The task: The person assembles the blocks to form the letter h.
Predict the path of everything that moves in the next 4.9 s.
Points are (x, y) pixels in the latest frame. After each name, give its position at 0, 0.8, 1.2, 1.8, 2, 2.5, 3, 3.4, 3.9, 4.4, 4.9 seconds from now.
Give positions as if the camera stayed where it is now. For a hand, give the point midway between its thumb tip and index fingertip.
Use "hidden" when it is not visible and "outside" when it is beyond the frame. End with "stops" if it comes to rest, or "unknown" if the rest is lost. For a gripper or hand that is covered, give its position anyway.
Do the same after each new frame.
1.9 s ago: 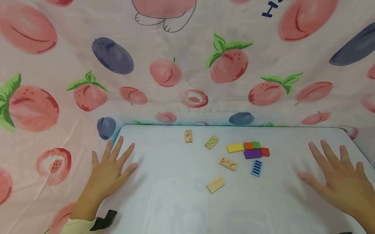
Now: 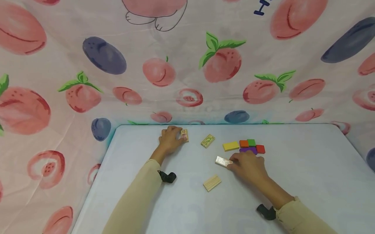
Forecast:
wooden tile with pink picture: (185, 135) (186, 149) (185, 164) (183, 173) stops
wooden tile with red-brown picture: (223, 162) (220, 162) (211, 157) (189, 147) (187, 149) (187, 153) (185, 153) (184, 155) stops
left hand: (185, 133) (186, 145) (186, 158) (185, 168) (185, 167) (185, 168) (185, 168) (183, 168) (183, 166) stops
right hand: (229, 165) (223, 165) (212, 160) (189, 146) (186, 146) (186, 150) (185, 151) (184, 152) (186, 152) stops

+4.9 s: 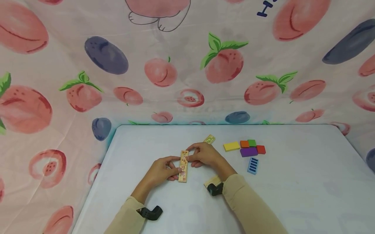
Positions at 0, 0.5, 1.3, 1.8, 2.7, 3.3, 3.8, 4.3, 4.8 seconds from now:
right hand: (187, 155) (187, 155) (186, 155) (186, 155) (186, 158) (187, 159) (187, 157) (205, 164) (211, 177)

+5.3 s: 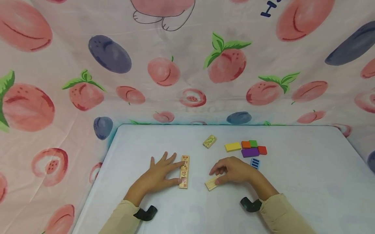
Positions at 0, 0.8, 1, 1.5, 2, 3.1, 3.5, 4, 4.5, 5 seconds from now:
plain wooden tile: (213, 183) (214, 181) (214, 181) (213, 182) (214, 183) (202, 154) (197, 150) (191, 146) stops
right hand: (213, 178) (215, 179) (215, 180) (216, 180) (216, 181) (200, 151) (198, 146) (194, 142) stops

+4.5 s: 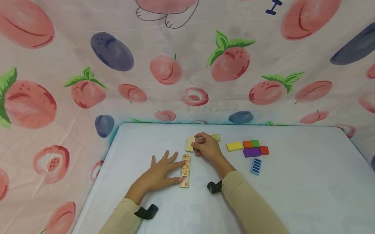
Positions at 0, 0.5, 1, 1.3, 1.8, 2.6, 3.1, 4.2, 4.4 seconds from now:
right hand: (193, 141) (193, 142) (191, 145) (191, 145) (190, 146) (190, 145) (190, 145) (210, 131) (214, 132)

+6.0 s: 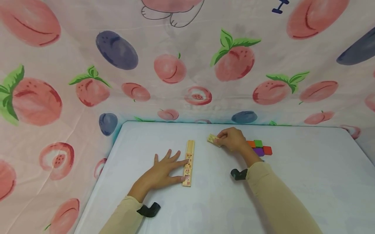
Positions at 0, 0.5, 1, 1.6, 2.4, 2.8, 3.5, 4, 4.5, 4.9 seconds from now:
wooden tile with green picture: (213, 140) (205, 134) (196, 132) (195, 133) stops
right hand: (217, 139) (207, 134) (198, 133) (197, 129) (196, 132) (195, 132) (195, 133) (195, 133) (195, 132) (199, 133)

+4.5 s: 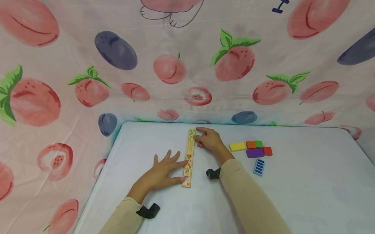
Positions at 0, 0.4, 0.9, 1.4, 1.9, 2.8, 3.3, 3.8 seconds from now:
right hand: (195, 133) (199, 134) (207, 140) (234, 143) (256, 151) (258, 154) (258, 154) (252, 157)

